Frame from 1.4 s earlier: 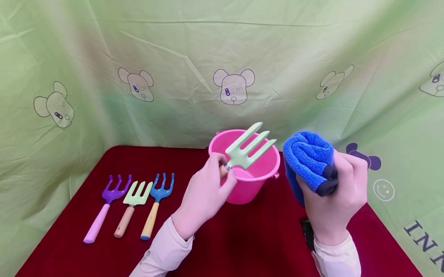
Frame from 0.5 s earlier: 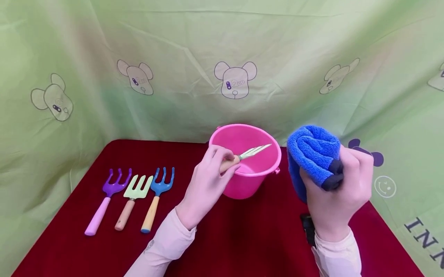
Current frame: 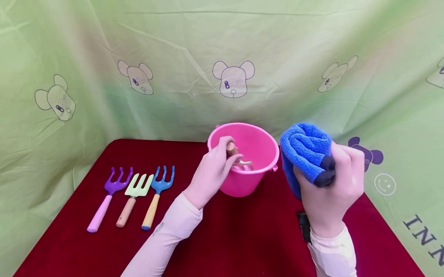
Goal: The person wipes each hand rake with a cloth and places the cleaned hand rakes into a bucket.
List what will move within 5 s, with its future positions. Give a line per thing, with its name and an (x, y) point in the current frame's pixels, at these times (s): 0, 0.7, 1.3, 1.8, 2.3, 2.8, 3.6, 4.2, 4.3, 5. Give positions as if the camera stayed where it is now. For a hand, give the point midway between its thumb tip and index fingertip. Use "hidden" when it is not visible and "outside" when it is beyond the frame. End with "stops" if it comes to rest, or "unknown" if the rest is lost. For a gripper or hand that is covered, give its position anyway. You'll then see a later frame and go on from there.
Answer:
blue hand rake with wooden handle: (157, 195) (157, 195) (157, 195) (157, 195) (157, 195) (158, 195) (170, 168) (217, 158) (227, 161) (240, 173)
blue cloth with black trim: (307, 153) (291, 154) (287, 156) (276, 159) (268, 161) (266, 163) (265, 164) (265, 167) (265, 167) (260, 164)
left hand: (242, 151) (249, 168) (246, 163) (191, 179) (160, 195) (159, 201) (173, 176) (217, 166) (229, 168) (242, 182)
right hand: (319, 148) (303, 149) (297, 153) (286, 155) (278, 158) (277, 159) (275, 161) (273, 163) (275, 164) (269, 162)

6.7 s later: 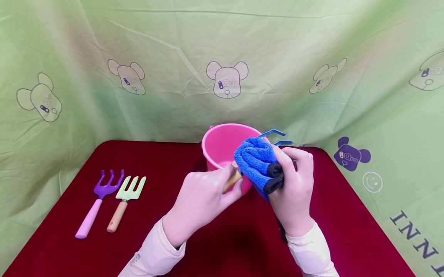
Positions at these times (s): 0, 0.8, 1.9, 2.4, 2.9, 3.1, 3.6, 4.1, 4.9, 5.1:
blue cloth with black trim: (258, 164) (260, 161) (275, 155) (277, 154) (286, 156) (283, 156) (262, 165) (270, 158) (275, 154) (275, 154)
right hand: (273, 155) (276, 152) (297, 144) (298, 144) (307, 148) (296, 150) (278, 157) (288, 150) (296, 144) (296, 145)

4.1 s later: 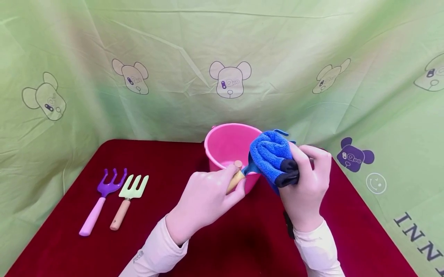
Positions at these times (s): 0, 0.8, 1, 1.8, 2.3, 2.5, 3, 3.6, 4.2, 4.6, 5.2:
blue hand rake with wooden handle: (243, 173) (245, 174) (245, 174) (245, 174) (242, 174) (241, 173) (241, 172) (241, 168) (235, 162) (236, 163) (240, 170)
blue cloth with black trim: (273, 158) (278, 154) (278, 154) (278, 154) (278, 154) (282, 154) (281, 156) (284, 157) (298, 163) (272, 170) (269, 169)
left hand: (245, 176) (246, 176) (246, 176) (246, 176) (244, 176) (244, 176) (243, 175) (243, 174) (237, 169) (240, 172) (244, 176)
right hand: (291, 150) (299, 145) (299, 145) (298, 145) (299, 145) (303, 145) (301, 147) (305, 148) (311, 159) (291, 160) (284, 162)

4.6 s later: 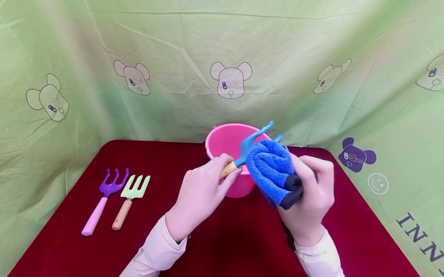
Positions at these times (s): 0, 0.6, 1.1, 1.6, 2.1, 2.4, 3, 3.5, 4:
blue hand rake with wooden handle: (237, 164) (241, 171) stops
blue cloth with black trim: (272, 171) (269, 169) (282, 165) (292, 161) (297, 159) (297, 159) (298, 159) (300, 159) (305, 158)
right hand: (291, 161) (284, 162) (293, 161) (304, 156) (307, 154) (307, 154) (308, 154) (310, 154) (314, 153)

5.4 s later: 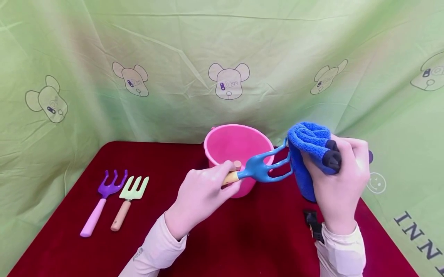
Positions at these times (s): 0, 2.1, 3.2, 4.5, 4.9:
blue hand rake with wooden handle: (241, 175) (232, 166) (238, 169) (236, 163) (227, 141)
blue cloth with black trim: (311, 148) (273, 167) (264, 158) (283, 152) (280, 153)
left hand: (241, 175) (233, 172) (238, 173) (235, 168) (221, 154)
right hand: (320, 145) (281, 165) (278, 154) (293, 150) (292, 150)

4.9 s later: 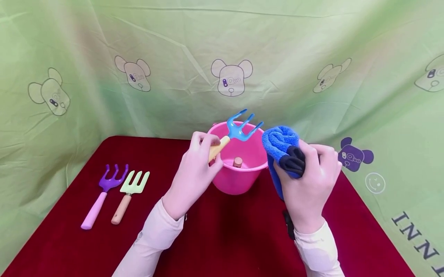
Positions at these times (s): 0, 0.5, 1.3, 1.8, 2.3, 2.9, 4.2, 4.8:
blue hand rake with wooden handle: (230, 137) (221, 153) (220, 151) (219, 150) (214, 148) stops
light green hand fork with wooden handle: (128, 195) (128, 195) (128, 195) (128, 195) (128, 195) hidden (129, 194) (132, 187)
blue cloth with black trim: (282, 151) (283, 150) (279, 151) (276, 152) (274, 153) (272, 153) (265, 155) (263, 155)
left hand: (223, 150) (229, 135) (233, 149) (228, 147) (218, 147) (163, 179) (130, 199) (134, 188)
right hand: (295, 147) (294, 148) (291, 150) (289, 150) (286, 150) (286, 150) (277, 153) (276, 153)

